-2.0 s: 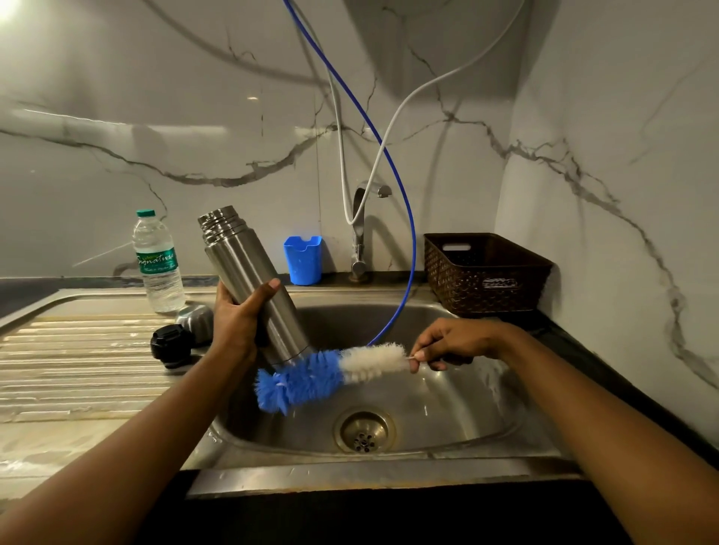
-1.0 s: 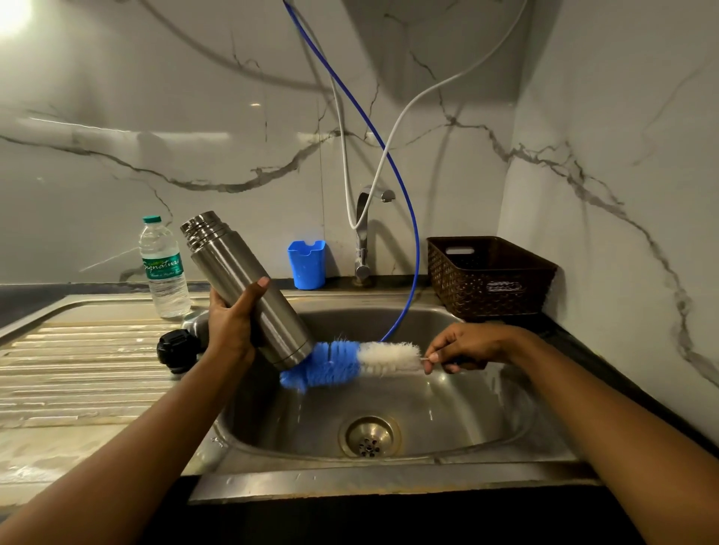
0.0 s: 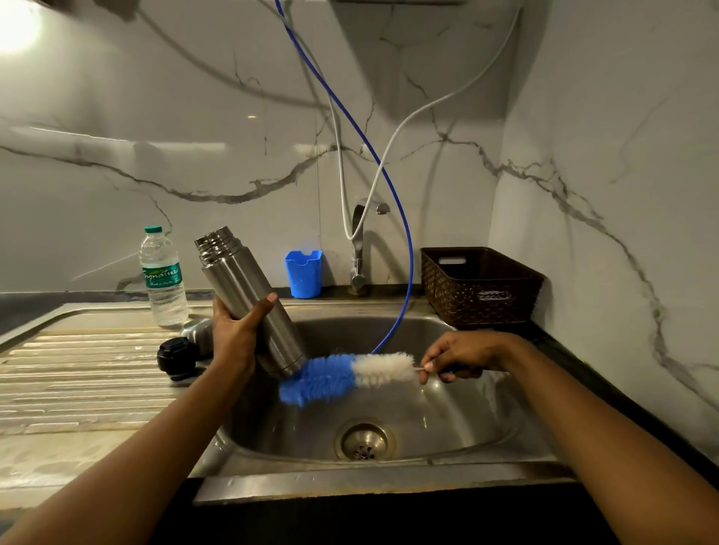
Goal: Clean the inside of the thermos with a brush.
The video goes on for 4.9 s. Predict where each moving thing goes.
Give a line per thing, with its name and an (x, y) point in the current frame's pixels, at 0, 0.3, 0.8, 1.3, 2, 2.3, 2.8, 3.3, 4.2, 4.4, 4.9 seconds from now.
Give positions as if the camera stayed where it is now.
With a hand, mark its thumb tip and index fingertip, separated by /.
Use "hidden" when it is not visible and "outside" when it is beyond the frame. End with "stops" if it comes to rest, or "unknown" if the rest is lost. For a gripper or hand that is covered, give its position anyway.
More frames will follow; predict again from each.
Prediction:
stainless steel thermos body: (250, 303) (264, 308) (279, 300) (280, 305) (286, 298) (285, 306) (156, 265) (73, 298) (94, 308) (94, 308) (86, 306)
blue and white bottle brush: (384, 369) (410, 330) (407, 312) (394, 322) (394, 320) (393, 319) (352, 299) (319, 312) (315, 318) stops
left hand: (274, 298)/(235, 283) (288, 302)/(252, 283) (293, 321)/(298, 265) (271, 342)/(318, 291) (245, 335)/(317, 300) (245, 339)/(317, 308) (116, 292)/(201, 280) outside/(91, 320) (60, 325)/(128, 322) (9, 337)/(97, 328) unknown
right hand: (426, 366)/(422, 382) (453, 343)/(441, 357) (429, 344)/(424, 344) (421, 347)/(415, 350) (421, 344)/(415, 347) (420, 343)/(415, 346) (374, 329)/(366, 334) (337, 335)/(334, 338) stops

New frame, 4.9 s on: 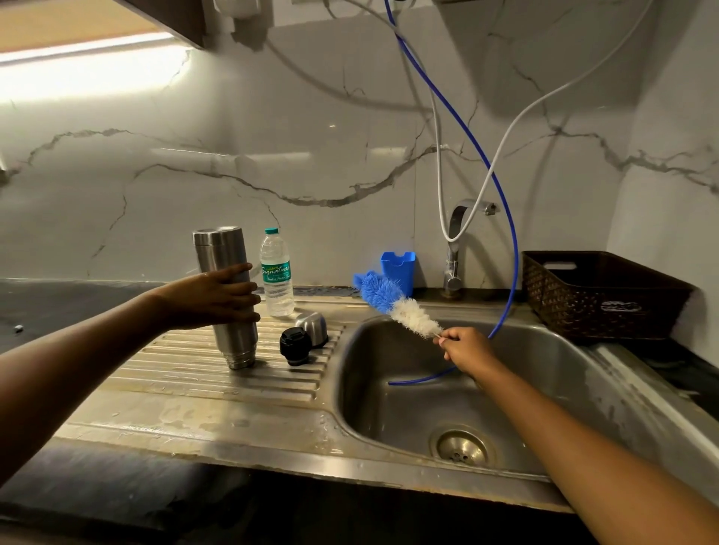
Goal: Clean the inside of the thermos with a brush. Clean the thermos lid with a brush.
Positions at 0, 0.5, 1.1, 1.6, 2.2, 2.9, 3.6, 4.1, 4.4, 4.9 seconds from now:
blue and white bottle brush: (416, 318) (426, 318) (432, 318) (447, 255) (411, 228) (427, 216) (463, 282) (465, 294) (456, 297) (461, 303)
steel thermos cup lid: (311, 328) (311, 328) (315, 330) (352, 306) (348, 309) (353, 310) (362, 311) (380, 328) (370, 324) (372, 322)
right hand: (440, 338)/(436, 338) (451, 339)/(447, 339) (456, 338)/(451, 344) (476, 264)/(477, 260) (422, 204)/(423, 198) (450, 194)/(449, 189) (506, 273)/(495, 269) (506, 285)/(505, 294) (510, 290)/(503, 276) (512, 287)/(517, 306)

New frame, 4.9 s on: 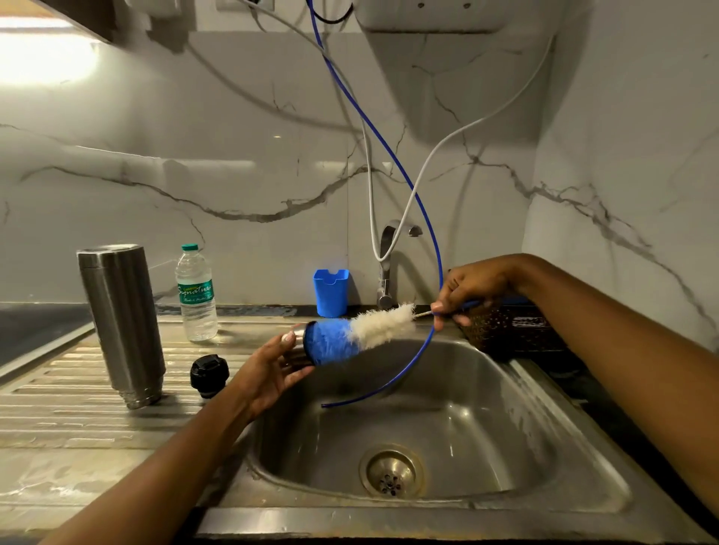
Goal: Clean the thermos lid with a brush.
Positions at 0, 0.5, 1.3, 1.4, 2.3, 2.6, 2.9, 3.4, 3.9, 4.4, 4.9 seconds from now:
blue and white bottle brush: (382, 326) (383, 332) (372, 327) (373, 332) (379, 328) (386, 329) (386, 343) (401, 328) (434, 304) (425, 328) (416, 348)
steel thermos cup lid: (299, 345) (298, 343) (291, 340) (292, 340) (297, 343) (301, 341) (300, 342) (310, 353) (307, 340) (312, 339) (312, 336)
left hand: (296, 335)/(308, 331) (296, 333)/(305, 324) (286, 326)/(297, 331) (290, 326)/(298, 329) (294, 327)/(304, 333) (296, 327)/(306, 331) (298, 330)/(304, 329) (319, 349)/(317, 341) (308, 339)/(304, 338) (299, 325)/(325, 329) (301, 324)/(327, 327)
right hand: (429, 309)/(434, 328) (434, 326)/(441, 346) (423, 322)/(426, 316) (423, 326)/(428, 337) (429, 323)/(429, 318) (437, 334)/(437, 335) (431, 338)/(437, 357) (441, 311)/(450, 331) (483, 295)/(479, 310) (462, 339)/(451, 332) (449, 358)/(437, 348)

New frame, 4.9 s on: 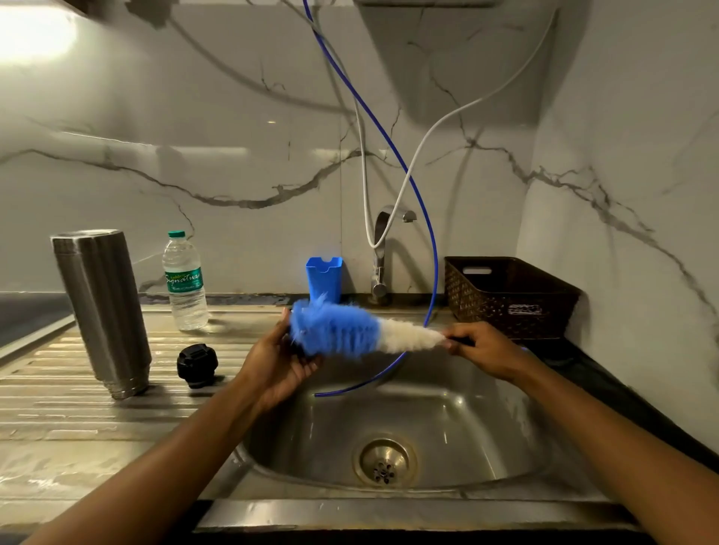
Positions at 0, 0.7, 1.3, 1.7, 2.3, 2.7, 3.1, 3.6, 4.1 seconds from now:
blue and white bottle brush: (409, 336) (420, 331) (419, 325) (429, 322) (412, 320) (420, 321) (427, 321) (418, 323) (410, 321)
left hand: (290, 312)/(318, 315) (289, 302)/(323, 307) (285, 299)/(320, 305) (290, 305)/(325, 309) (287, 301)/(322, 306) (285, 299)/(318, 303) (284, 303)/(316, 302) (294, 297)/(320, 304) (294, 304)/(318, 302)
right hand: (442, 346)/(431, 336) (448, 338)/(438, 329) (450, 335)/(438, 326) (456, 332)/(447, 322) (444, 334)/(436, 323) (449, 332)/(441, 321) (453, 332)/(446, 322) (446, 334)/(436, 323) (437, 334)/(428, 323)

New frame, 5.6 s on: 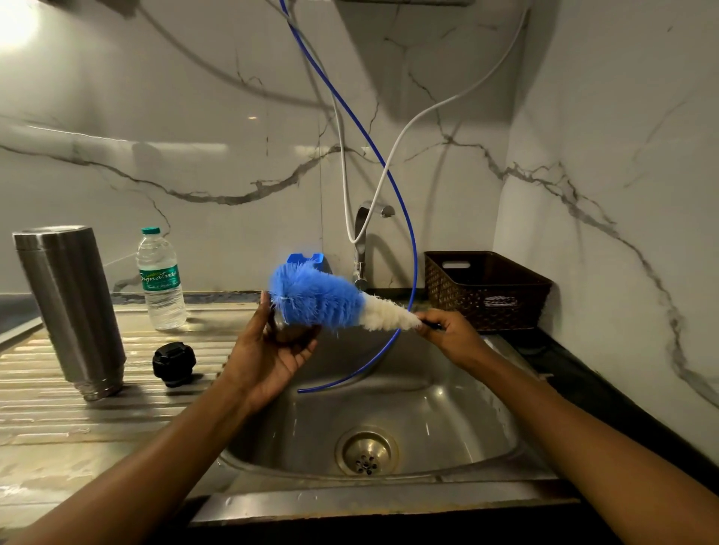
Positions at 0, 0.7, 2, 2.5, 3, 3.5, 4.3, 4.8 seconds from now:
blue and white bottle brush: (389, 316) (401, 323) (412, 321) (386, 333) (409, 323) (389, 337) (402, 331) (399, 336)
steel thermos cup lid: (290, 326) (281, 313) (284, 320) (290, 320) (288, 323) (297, 325) (295, 325) (300, 331)
left hand: (270, 298)/(299, 295) (260, 295)/(298, 295) (284, 318)/(289, 315) (287, 320)/(293, 318) (285, 322)/(292, 323) (290, 325)/(298, 321) (295, 327)/(299, 316) (300, 333)/(304, 321)
right hand: (414, 328)/(406, 318) (426, 333)/(416, 323) (446, 317)/(439, 306) (423, 325)/(416, 316) (443, 317)/(437, 310) (425, 326)/(419, 321) (434, 322)/(428, 316) (433, 327)/(427, 322)

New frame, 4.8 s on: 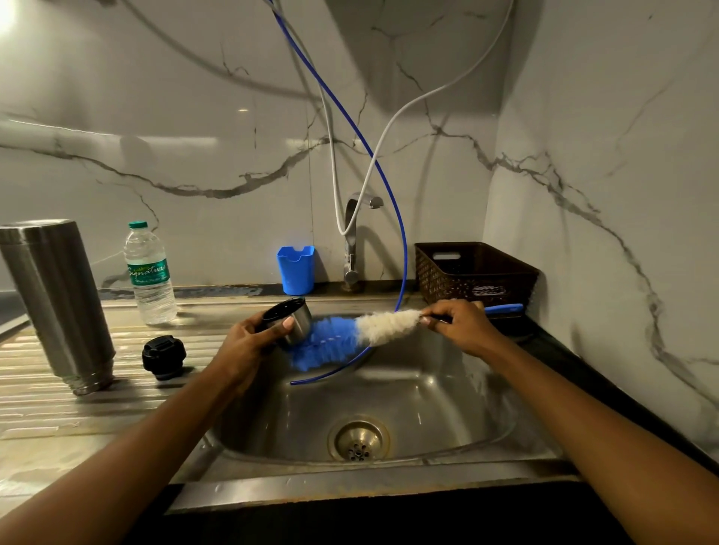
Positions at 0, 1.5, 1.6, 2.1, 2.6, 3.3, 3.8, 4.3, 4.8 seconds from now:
blue and white bottle brush: (389, 326) (386, 294) (379, 303) (372, 315) (331, 322) (338, 322) (335, 235) (310, 221) (305, 214)
steel thermos cup lid: (289, 321) (302, 298) (296, 331) (277, 352) (65, 408) (60, 410) stops
black thermos stopper: (164, 356) (164, 356) (164, 356) (164, 356) (164, 356) (171, 355) (242, 304) (246, 315) (246, 315)
left hand: (289, 324)/(293, 311) (306, 318)/(315, 271) (295, 347)/(317, 299) (279, 373)/(296, 319) (60, 420)/(88, 360) (179, 367)/(186, 324) (238, 294)/(238, 297) (243, 313)/(251, 308) (244, 312)/(245, 302)
right hand: (421, 316)/(416, 311) (415, 310)/(413, 313) (409, 316)/(407, 324) (406, 324)/(404, 330) (357, 340)/(356, 342) (366, 337)/(362, 337) (367, 245)/(368, 239) (327, 197)/(325, 189) (318, 181)/(321, 175)

